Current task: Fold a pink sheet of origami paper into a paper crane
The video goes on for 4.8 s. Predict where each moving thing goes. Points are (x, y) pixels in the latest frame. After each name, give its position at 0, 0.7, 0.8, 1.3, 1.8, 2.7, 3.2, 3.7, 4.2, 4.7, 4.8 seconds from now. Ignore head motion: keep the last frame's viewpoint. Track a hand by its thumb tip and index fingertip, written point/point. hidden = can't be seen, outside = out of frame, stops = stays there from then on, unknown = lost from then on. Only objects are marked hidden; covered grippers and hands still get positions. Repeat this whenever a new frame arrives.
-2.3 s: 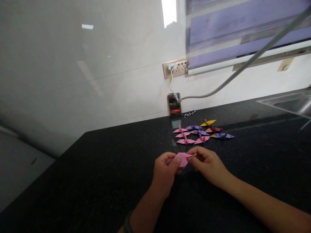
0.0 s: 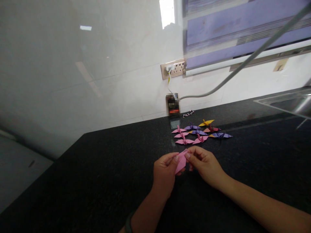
partly folded pink origami paper: (181, 161) (183, 164) (184, 165) (185, 168) (183, 165) (188, 155) (185, 156) (186, 163) (185, 162) (186, 167) (186, 168)
left hand: (179, 157)/(180, 154) (182, 161)/(183, 157) (183, 161)/(183, 158) (185, 161)/(186, 160) (183, 160)/(183, 156) (181, 158)/(184, 158) (186, 163)/(190, 164) (182, 159)/(188, 165) (183, 160)/(187, 156) (184, 162)/(186, 161) (184, 162)/(186, 162)
right hand: (187, 155)/(184, 156) (183, 158)/(184, 159) (183, 157)/(184, 160) (186, 156)/(189, 163) (184, 158)/(185, 162) (191, 149)/(189, 152) (187, 158)/(186, 144) (186, 159)/(185, 155) (187, 155)/(188, 158) (187, 157)/(187, 160) (187, 157)/(187, 161)

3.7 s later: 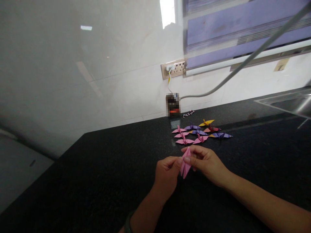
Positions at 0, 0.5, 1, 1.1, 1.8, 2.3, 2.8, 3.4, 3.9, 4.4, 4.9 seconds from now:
partly folded pink origami paper: (186, 163) (185, 162) (186, 167) (186, 168) (185, 170) (183, 169) (183, 172) (185, 171) (185, 168) (184, 166) (184, 165)
left hand: (182, 159)/(188, 165) (183, 160)/(187, 156) (184, 162)/(186, 161) (184, 162)/(185, 162) (185, 162)/(185, 164) (183, 160)/(184, 158) (184, 160)/(185, 160) (182, 158)/(185, 161) (181, 160)/(182, 165) (182, 160)/(182, 164) (180, 159)/(181, 160)
right hand: (186, 159)/(185, 155) (187, 155)/(187, 158) (187, 157)/(187, 160) (187, 157)/(187, 161) (187, 160)/(190, 164) (185, 162)/(186, 166) (185, 164)/(187, 167) (184, 166)/(189, 171) (180, 172)/(184, 177) (180, 171)/(184, 176) (181, 172)/(186, 177)

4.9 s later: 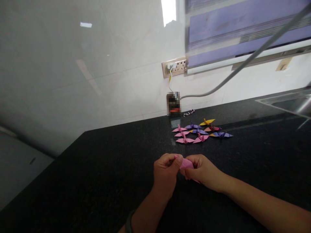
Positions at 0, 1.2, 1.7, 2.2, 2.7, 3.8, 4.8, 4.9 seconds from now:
partly folded pink origami paper: (186, 164) (180, 161) (177, 160) (186, 172) (185, 171) (180, 163) (183, 161) (179, 159)
left hand: (181, 158)/(183, 159) (173, 152)/(175, 156) (172, 152)/(173, 156) (182, 159)/(183, 164) (179, 157)/(181, 161) (173, 152)/(174, 155) (176, 153)/(177, 159) (171, 151)/(172, 156)
right hand: (182, 171)/(187, 176) (181, 167)/(183, 176) (181, 169)/(185, 170) (183, 163)/(184, 170) (184, 162)/(187, 170) (185, 163)/(189, 174) (181, 166)/(184, 173) (182, 165)/(185, 172)

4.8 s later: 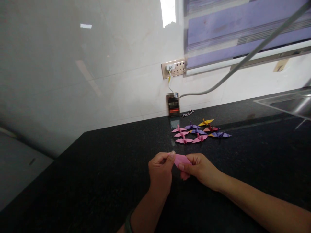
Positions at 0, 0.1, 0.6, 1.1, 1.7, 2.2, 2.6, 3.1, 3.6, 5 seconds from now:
partly folded pink origami paper: (181, 161) (177, 158) (180, 159) (185, 164) (176, 154) (188, 164) (188, 164) (185, 161) (180, 157) (184, 165)
left hand: (174, 153)/(175, 159) (169, 151)/(171, 156) (173, 153)/(173, 157) (179, 157)/(179, 161) (169, 151)/(170, 156) (185, 162)/(187, 172) (186, 164)/(188, 167) (178, 157)/(178, 161) (171, 152)/(171, 155) (176, 166)/(174, 171)
right hand: (179, 166)/(182, 173) (180, 165)/(183, 172) (184, 160)/(181, 152) (183, 159)/(192, 167) (187, 155)/(192, 157) (181, 171)/(185, 178) (181, 168)/(185, 176) (182, 169)/(190, 179) (188, 165)/(192, 174) (187, 158)/(196, 165)

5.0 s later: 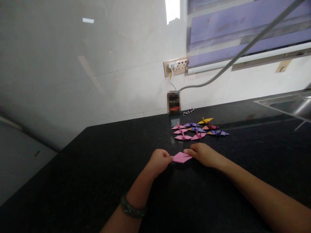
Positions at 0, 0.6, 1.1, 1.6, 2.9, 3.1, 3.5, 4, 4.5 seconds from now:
partly folded pink origami paper: (181, 157) (185, 179) (178, 172) (180, 168) (181, 167) (181, 167) (181, 168) (182, 170) (181, 171)
left hand: (174, 158)/(172, 162) (176, 174)/(181, 175) (178, 176)/(179, 174) (178, 168)/(180, 172) (176, 167)/(178, 170) (175, 167)/(178, 169) (176, 182)/(184, 172) (176, 182)/(183, 176) (172, 182)/(179, 176)
right hand: (185, 150)/(193, 158) (185, 163)/(187, 164) (184, 173)/(183, 176) (185, 170)/(185, 172) (187, 166)/(188, 170) (187, 166)/(188, 170) (186, 169)/(187, 171) (189, 180)/(185, 176) (192, 182)/(189, 179)

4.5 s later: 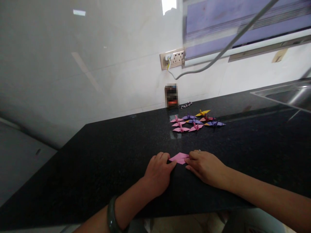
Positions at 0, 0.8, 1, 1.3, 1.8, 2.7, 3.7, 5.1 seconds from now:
partly folded pink origami paper: (180, 158) (180, 166) (180, 163) (180, 163) (178, 164) stops
left hand: (171, 168)/(178, 163) (179, 164)/(183, 160) (178, 161)/(181, 154) (179, 173)/(180, 170) (176, 168)/(177, 171) (177, 166)/(178, 168) (178, 167)/(178, 168) (173, 163)/(175, 165)
right hand: (190, 167)/(188, 165) (189, 192)/(186, 188) (189, 184)/(185, 185) (191, 167)/(184, 167) (184, 168)/(183, 169) (182, 164)/(182, 167) (183, 164)/(184, 168) (185, 167)/(180, 168)

